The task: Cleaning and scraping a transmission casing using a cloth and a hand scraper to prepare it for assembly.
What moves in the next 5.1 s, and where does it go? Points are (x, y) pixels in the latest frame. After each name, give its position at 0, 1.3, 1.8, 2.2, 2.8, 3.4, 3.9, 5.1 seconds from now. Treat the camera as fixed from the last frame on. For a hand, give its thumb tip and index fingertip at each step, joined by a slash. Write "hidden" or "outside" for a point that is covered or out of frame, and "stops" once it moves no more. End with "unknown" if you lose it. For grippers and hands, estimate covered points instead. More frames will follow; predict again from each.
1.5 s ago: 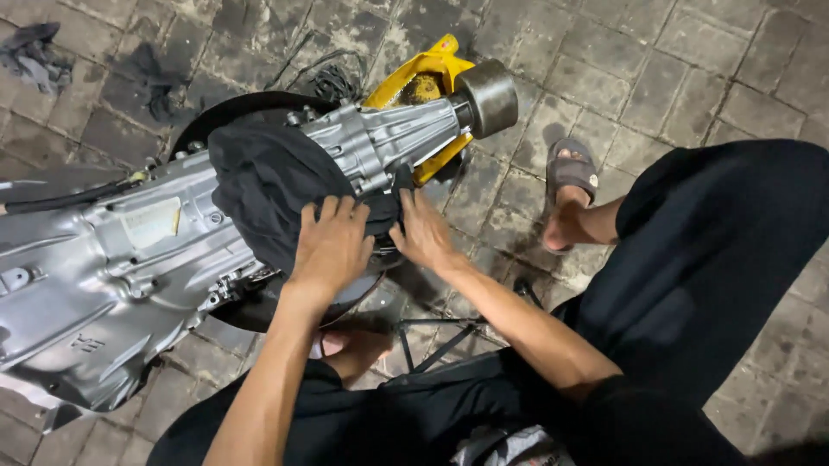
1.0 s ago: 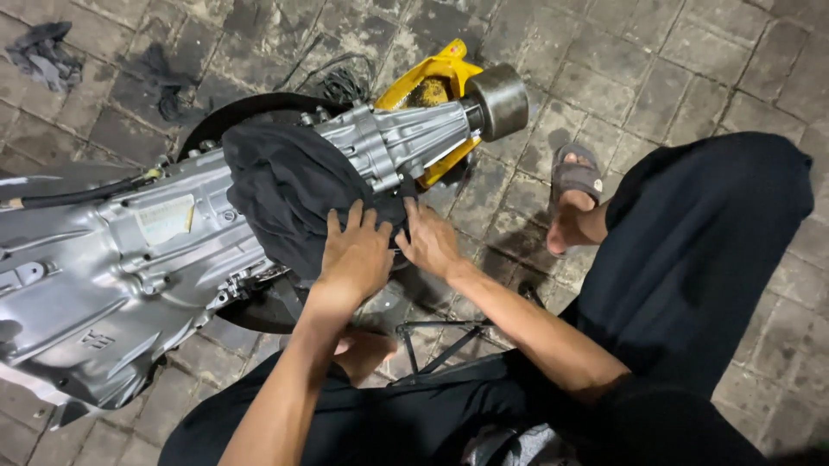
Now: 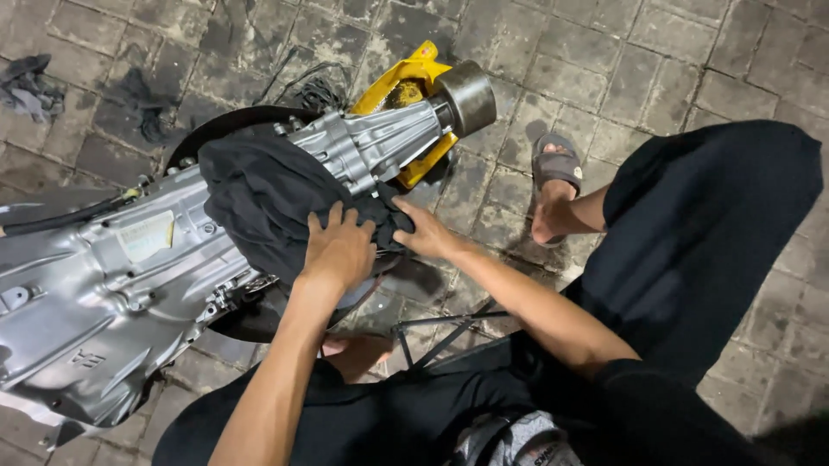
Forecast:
large black cloth: (278, 201) (284, 192) (287, 199) (297, 205) (278, 206) (272, 197) (267, 195) (276, 196)
left hand: (371, 246)/(368, 229) (377, 190)/(405, 168) (402, 205)/(405, 212) (425, 264)/(440, 226) (344, 228)/(354, 204) (343, 258)/(349, 226) (351, 249)/(349, 227) (346, 242)/(349, 227)
right hand: (394, 231)/(389, 197) (421, 202)/(415, 204) (437, 295)/(428, 289) (459, 171)/(466, 173) (374, 283)/(390, 287) (357, 251)/(376, 250) (362, 238)/(377, 229) (400, 207)/(394, 199)

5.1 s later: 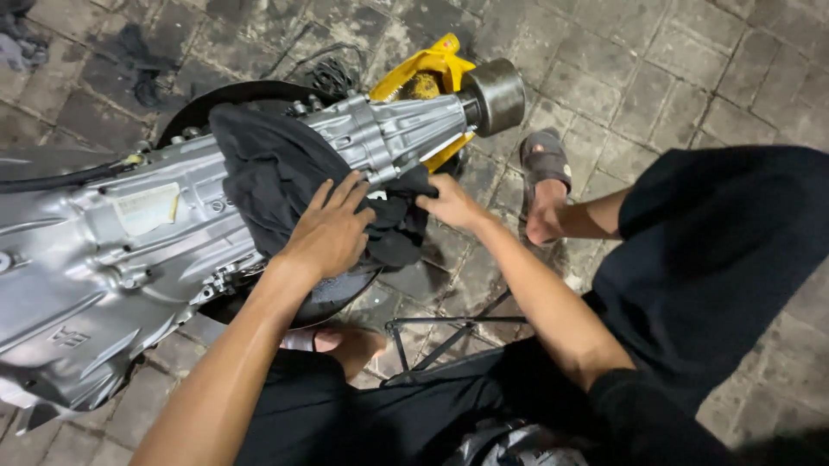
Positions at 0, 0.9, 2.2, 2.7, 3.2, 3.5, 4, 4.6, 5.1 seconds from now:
left hand: (365, 234)/(368, 219) (362, 234)/(362, 227) (366, 234)/(368, 228) (363, 235)/(363, 230) (360, 233)/(367, 223) (358, 234)/(363, 230) (361, 235)/(360, 236) (365, 241)/(362, 237) (361, 247)/(353, 246)
right hand: (416, 203)/(410, 194) (403, 213)/(413, 203) (400, 218)/(413, 207) (388, 229)/(404, 217) (370, 214)/(391, 186) (396, 194)/(405, 181) (404, 191)/(413, 183) (390, 225)/(407, 210) (389, 214)/(400, 195)

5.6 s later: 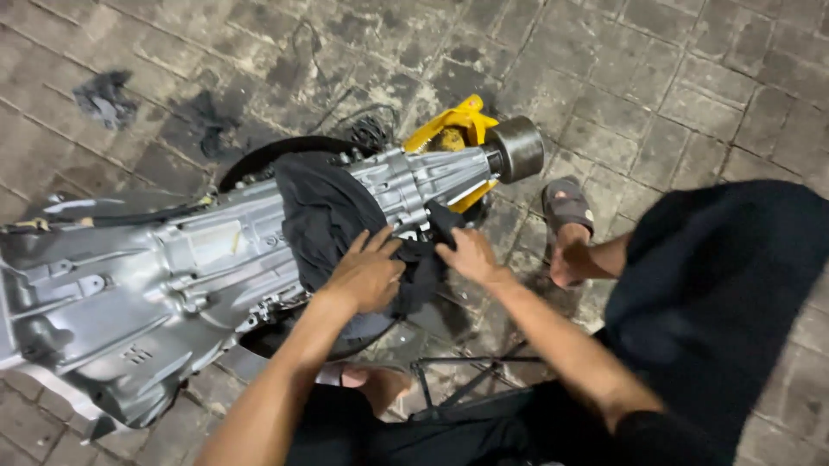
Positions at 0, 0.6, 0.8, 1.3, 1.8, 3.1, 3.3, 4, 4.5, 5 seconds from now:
right hand: (438, 245)/(455, 245) (477, 218)/(477, 210) (477, 211)/(480, 201) (475, 179)/(470, 185) (443, 216)/(428, 198) (462, 207)/(462, 197) (447, 209)/(444, 200) (448, 220)/(452, 202) (451, 263)/(444, 265) (412, 289)/(397, 284)

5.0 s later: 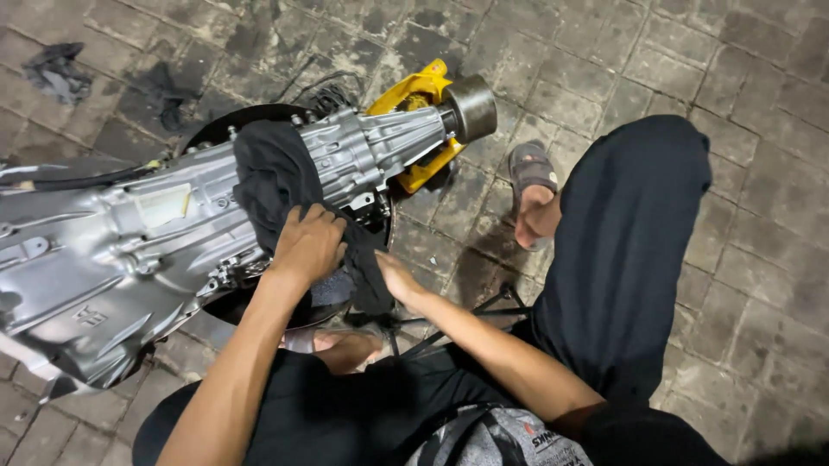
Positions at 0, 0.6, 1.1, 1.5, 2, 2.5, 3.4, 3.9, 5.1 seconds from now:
large black cloth: (288, 192) (279, 192) (285, 190) (284, 190) (315, 205) (255, 154) (213, 159) (243, 165) (223, 158)
left hand: (343, 246)/(337, 232) (342, 273)/(341, 256) (344, 269)/(344, 249) (353, 257)/(354, 238) (330, 231)/(293, 156) (176, 129)/(185, 142) (257, 214)/(224, 174) (262, 216)/(248, 210) (257, 207)/(249, 147)
right hand: (367, 249)/(355, 246) (350, 247)/(362, 222) (371, 240)/(383, 216) (357, 270)/(357, 247) (399, 216)/(396, 204) (275, 146)/(267, 111) (288, 223)/(288, 208) (342, 258)/(338, 239) (418, 302)/(404, 291)

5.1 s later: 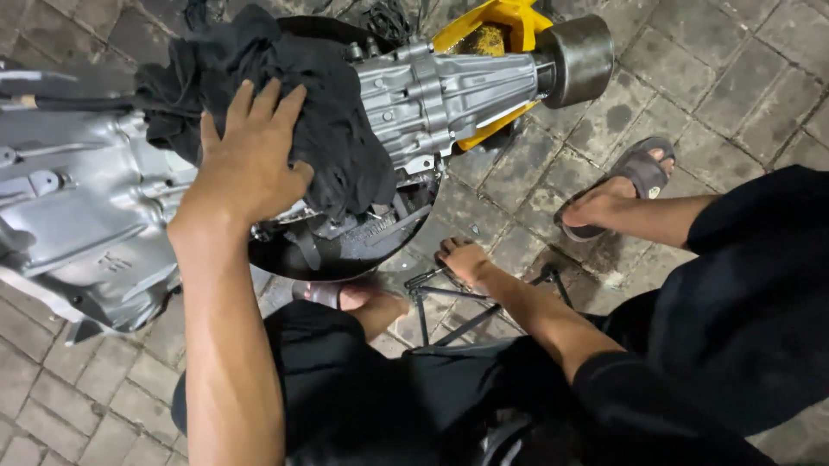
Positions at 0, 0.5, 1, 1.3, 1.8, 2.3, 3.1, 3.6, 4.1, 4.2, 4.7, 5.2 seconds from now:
flat dark metal scraper: (399, 225) (399, 225) (399, 225) (399, 225) (399, 221) (522, 227) (564, 127) (554, 114) (545, 113) (545, 114) (547, 110) (552, 68)
thin screwdriver: (430, 274) (431, 268) (411, 239) (377, 212) (374, 236) stops
left hand: (304, 169)/(299, 86) (307, 166)/(303, 92) (300, 159)/(301, 89) (307, 165)/(300, 93) (341, 153)/(312, 50) (410, 123)/(402, 55) (399, 121)/(385, 55) (403, 148)/(362, 63) (408, 159)/(365, 63) (407, 155)/(365, 61) (407, 151)/(364, 57) (413, 150)/(369, 57)
right hand: (452, 271)/(438, 256) (436, 273)/(435, 265) (418, 246)/(414, 249) (419, 226)/(378, 207) (419, 231)/(409, 217) (556, 237)/(539, 223) (577, 153)/(576, 153) (562, 131)/(554, 153) (544, 140)/(535, 161) (542, 138)/(533, 161) (551, 127)/(535, 152) (554, 95)/(546, 129)

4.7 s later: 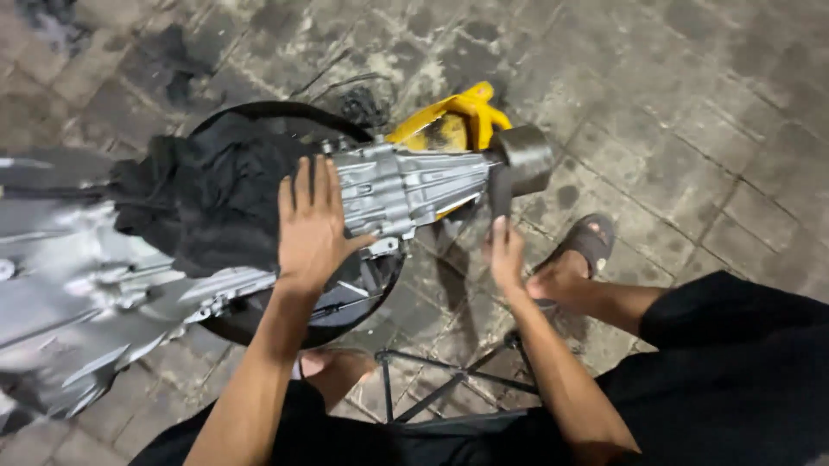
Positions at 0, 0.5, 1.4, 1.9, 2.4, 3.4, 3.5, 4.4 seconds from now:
flat dark metal scraper: (500, 201) (505, 169) (503, 206) (500, 177) (506, 205) (514, 176) (507, 200) (505, 208)
right hand: (504, 216)/(491, 236) (504, 192)/(499, 219) (498, 224)/(491, 251) (504, 193)/(494, 223) (505, 216)/(501, 243) (508, 190)/(493, 225) (500, 211)/(501, 218) (494, 220)/(492, 246)

